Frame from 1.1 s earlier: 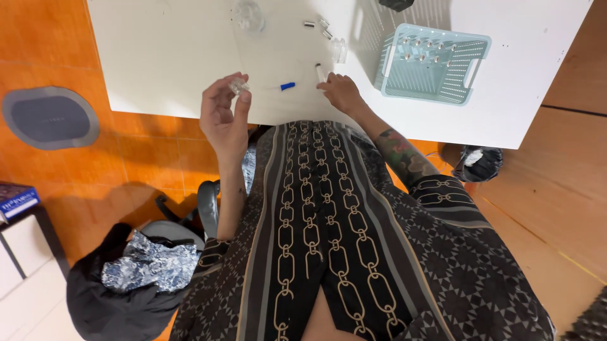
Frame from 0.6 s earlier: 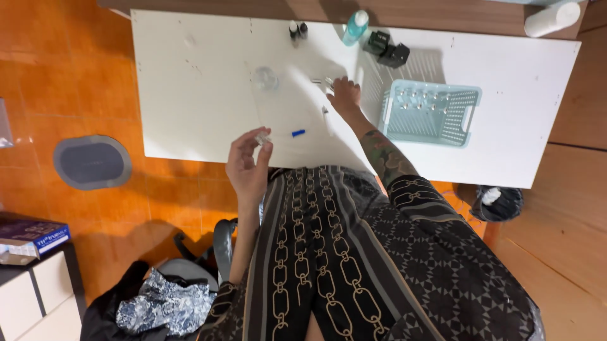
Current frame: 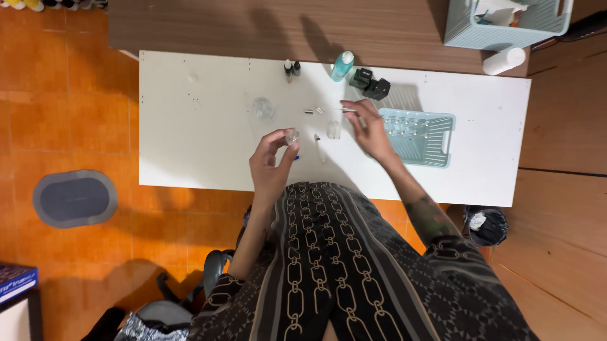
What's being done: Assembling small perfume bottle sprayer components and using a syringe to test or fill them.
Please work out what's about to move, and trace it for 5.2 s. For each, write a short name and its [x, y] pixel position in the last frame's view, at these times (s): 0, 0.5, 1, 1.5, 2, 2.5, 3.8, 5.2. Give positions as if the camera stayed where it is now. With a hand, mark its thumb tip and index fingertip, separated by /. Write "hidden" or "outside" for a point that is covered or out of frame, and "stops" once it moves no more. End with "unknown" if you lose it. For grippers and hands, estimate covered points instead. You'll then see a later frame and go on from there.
small clear glass perfume bottle: [293, 135] [345, 132] [353, 136] [362, 134] [368, 133] [368, 132] [373, 138] [424, 138]
silver sprayer head with dip tube: [349, 110] [384, 125] [371, 132] [380, 129] [384, 126] [385, 128] [388, 137] [435, 139]
left hand: [298, 147]/[289, 132] [348, 143]/[342, 126] [356, 144]/[354, 127] [365, 142]/[366, 125] [371, 144]/[371, 123] [371, 143]/[371, 124] [375, 148]/[375, 128] [319, 140]/[318, 120]
right hand: [344, 114]/[342, 105] [382, 134]/[385, 117] [360, 154]/[372, 124] [378, 141]/[381, 108] [388, 136]/[389, 114] [384, 141]/[388, 118] [389, 147]/[391, 128] [431, 142]/[437, 143]

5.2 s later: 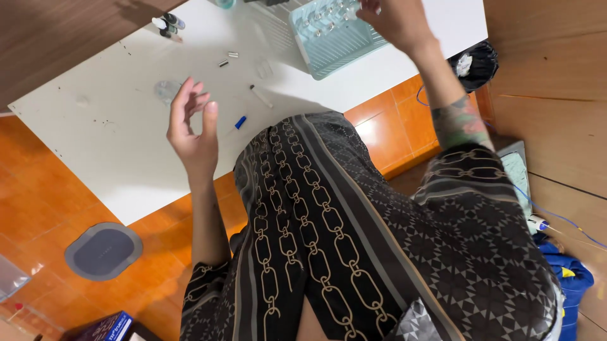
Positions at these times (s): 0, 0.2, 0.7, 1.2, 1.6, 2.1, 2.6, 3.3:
small clear glass perfume bottle: [351, 13] [342, 39] [332, 45] [328, 47] [328, 47] [328, 47] [328, 47] hidden
silver sprayer head with dip tube: [363, 7] [351, 36] [334, 43] [328, 46] [328, 46] [328, 46] [328, 46] hidden
blue sprayer cap with tube: [241, 122] [241, 122] [241, 122] [241, 122] [241, 122] hidden hidden [245, 142]
slim frosted vial with black neck: [261, 97] [261, 97] [261, 97] [261, 97] [261, 97] [261, 97] [292, 103] [323, 71]
left hand: [209, 104]/[191, 81] [202, 116]/[188, 100] [208, 123]/[198, 110] [203, 130]/[194, 117] [213, 139]/[211, 133] [247, 109]/[236, 111] [245, 111]/[243, 110] [266, 125]/[263, 117]
right hand: [361, 13]/[368, 10] [348, 36]/[347, 33] [334, 48]/[331, 44] [332, 50]/[331, 31] [254, 98]/[258, 87] [253, 114]/[258, 105] [287, 114]/[286, 104] [323, 99]/[312, 83]

